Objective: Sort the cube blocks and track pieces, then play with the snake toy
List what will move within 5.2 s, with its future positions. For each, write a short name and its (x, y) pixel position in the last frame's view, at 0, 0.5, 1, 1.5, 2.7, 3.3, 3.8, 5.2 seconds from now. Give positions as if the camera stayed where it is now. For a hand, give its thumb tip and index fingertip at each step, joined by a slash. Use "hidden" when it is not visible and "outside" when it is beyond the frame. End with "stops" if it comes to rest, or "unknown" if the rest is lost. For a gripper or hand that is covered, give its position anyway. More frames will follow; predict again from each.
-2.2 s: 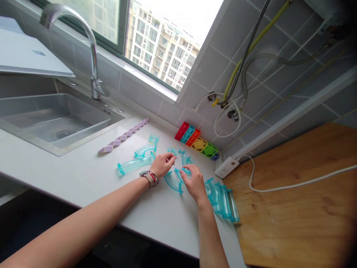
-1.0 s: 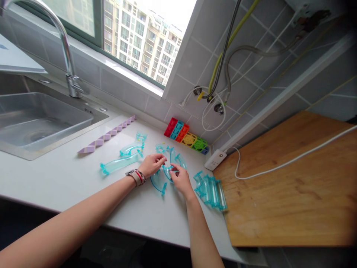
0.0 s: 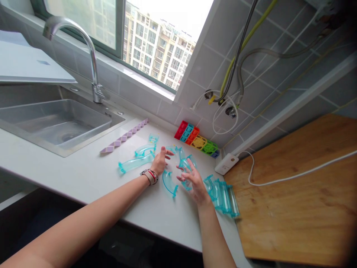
curved teal track piece: (186, 177) (177, 190) (183, 179) (191, 173) (188, 170) (189, 173) (186, 174) (181, 172)
curved teal track piece: (169, 185) (168, 183) (176, 177) (172, 176) (173, 164) (174, 159) (186, 170) (183, 169)
left hand: (164, 147)/(174, 156) (163, 146)/(174, 156) (169, 148)/(170, 162) (174, 164)/(171, 168) (181, 157)/(178, 162) (179, 154)/(177, 156) (183, 162)/(182, 163) (182, 162)/(179, 163)
right hand: (184, 174)/(188, 159) (172, 186)/(165, 179) (181, 170)/(180, 168) (196, 164)/(192, 164) (196, 165)/(195, 161) (195, 163)/(190, 165) (191, 164)/(183, 167) (177, 172)/(180, 172)

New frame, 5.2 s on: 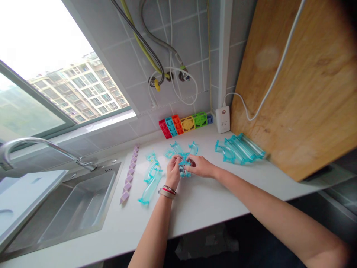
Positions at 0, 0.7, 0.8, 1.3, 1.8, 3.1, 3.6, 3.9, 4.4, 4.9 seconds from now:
curved teal track piece: (186, 166) (187, 170) (187, 170) (187, 167) (185, 167) (216, 152) stops
curved teal track piece: (183, 165) (185, 168) (184, 169) (184, 166) (182, 167) (216, 155) (212, 155) stops
left hand: (181, 157)/(181, 159) (181, 158)/(182, 158) (181, 158)/(182, 158) (185, 159)/(184, 161) (181, 158)/(182, 152) (186, 161)/(190, 166) (187, 161)/(189, 168) (179, 159)/(183, 164) (181, 160)/(185, 165) (182, 163)/(183, 158)
right hand: (185, 168)/(188, 165) (183, 167)/(189, 169) (184, 167)/(189, 171) (185, 158)/(191, 164) (185, 159)/(191, 163) (213, 146)/(215, 145) (205, 143)/(207, 141) (185, 154)/(188, 148) (188, 157)/(190, 151) (188, 157)/(191, 157)

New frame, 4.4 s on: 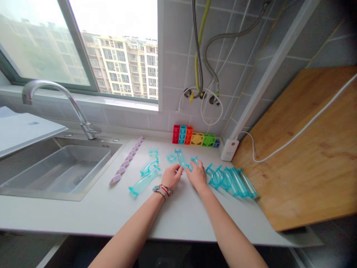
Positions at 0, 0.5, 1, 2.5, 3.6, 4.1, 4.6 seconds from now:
curved teal track piece: (192, 164) (192, 164) (190, 161) (189, 164) (180, 169) (177, 169) (176, 170)
curved teal track piece: (149, 167) (149, 167) (149, 167) (142, 157) (173, 170) stops
left hand: (183, 168)/(183, 173) (182, 171)/(184, 167) (183, 176)/(187, 167) (148, 157)/(144, 154) (175, 164)/(177, 166) (175, 164)/(177, 169) (175, 164)/(176, 171)
right hand: (188, 168)/(191, 163) (188, 168)/(190, 168) (192, 161)/(193, 159) (194, 159)/(190, 157) (182, 164)/(181, 161) (180, 165)/(180, 161) (179, 165)/(180, 162)

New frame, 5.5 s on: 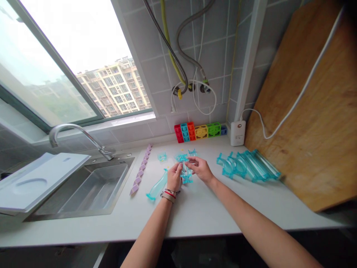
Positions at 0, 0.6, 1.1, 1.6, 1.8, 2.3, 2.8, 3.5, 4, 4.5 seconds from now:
curved teal track piece: (186, 169) (186, 168) (185, 164) (186, 166) (184, 166) (186, 171) (188, 174) (224, 158) (235, 160) (234, 161)
curved teal track piece: (184, 170) (184, 169) (182, 164) (183, 166) (182, 167) (185, 171) (187, 173) (223, 157) (233, 159) (233, 160)
left hand: (182, 164)/(185, 171) (182, 164)/(186, 164) (183, 165)/(178, 156) (184, 163)/(184, 159) (181, 160)/(184, 157) (185, 165)/(186, 166) (184, 167)/(185, 161) (190, 168)/(192, 168) stops
right hand: (185, 163)/(187, 159) (186, 163)/(187, 157) (186, 165)/(186, 156) (185, 164)/(187, 155) (186, 162)/(186, 157) (186, 164)/(191, 169) (189, 166)/(191, 163) (229, 149)/(232, 148) (239, 151)/(242, 152) (239, 152)/(242, 152)

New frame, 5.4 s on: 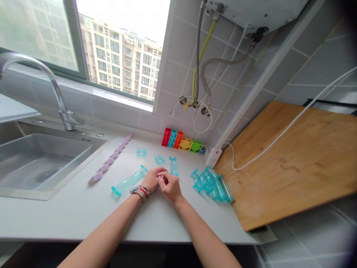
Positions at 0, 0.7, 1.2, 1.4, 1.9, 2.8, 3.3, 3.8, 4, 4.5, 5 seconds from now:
long wavy teal track piece: (174, 166) (175, 167) (172, 167) (172, 166) (177, 164) (163, 172) (162, 172) (163, 171) (163, 172) (166, 175) (166, 175)
long wavy teal track piece: (129, 182) (129, 182) (134, 178) (136, 178) (156, 164) (159, 170) (160, 172) (162, 172) (162, 173) (164, 176) (164, 176)
left hand: (165, 177)/(168, 176) (163, 181)/(165, 179) (129, 182)/(133, 172) (132, 183)/(135, 172) (157, 166)/(154, 157) (162, 174)/(159, 165) (162, 174)/(159, 166) (160, 170)/(160, 165) (160, 171)/(160, 165) (164, 177)/(163, 169) (164, 175)/(163, 168)
right hand: (161, 179)/(156, 177) (177, 173)/(174, 171) (167, 179)/(167, 170) (169, 178)/(168, 173) (178, 170)/(179, 166) (165, 177)/(163, 171) (164, 179)/(162, 171) (168, 175)/(166, 166) (166, 175)/(165, 169) (171, 172)/(169, 175) (173, 171)/(172, 174)

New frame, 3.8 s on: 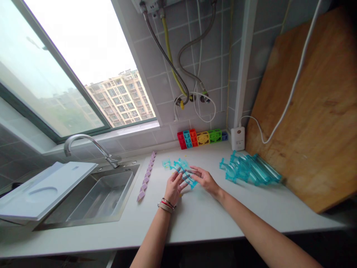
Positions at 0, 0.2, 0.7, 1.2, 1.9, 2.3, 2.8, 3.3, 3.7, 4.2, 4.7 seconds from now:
long wavy teal track piece: (187, 173) (188, 174) (192, 175) (192, 175) (190, 179) (191, 180) (190, 179) (191, 179) (192, 179) (206, 185) (265, 190)
long wavy teal track piece: (185, 175) (186, 176) (189, 178) (189, 178) (188, 181) (188, 181) (187, 181) (188, 180) (188, 181) (200, 187) (265, 196)
left hand: (183, 174)/(183, 169) (184, 174)/(183, 169) (189, 178)/(187, 171) (189, 177)/(187, 170) (189, 177)/(190, 173) (190, 178)/(191, 173) (190, 178)/(192, 173) (189, 177)/(189, 171) (187, 175)/(189, 171) stops
right hand: (191, 176)/(188, 168) (191, 176)/(189, 171) (194, 172)/(195, 175) (195, 170)/(196, 173) (190, 179)/(192, 178) (189, 180)/(195, 182) (188, 181)/(192, 183) (190, 178)/(194, 183) (191, 178)/(196, 182) (203, 182)/(209, 188) (266, 190)/(268, 191)

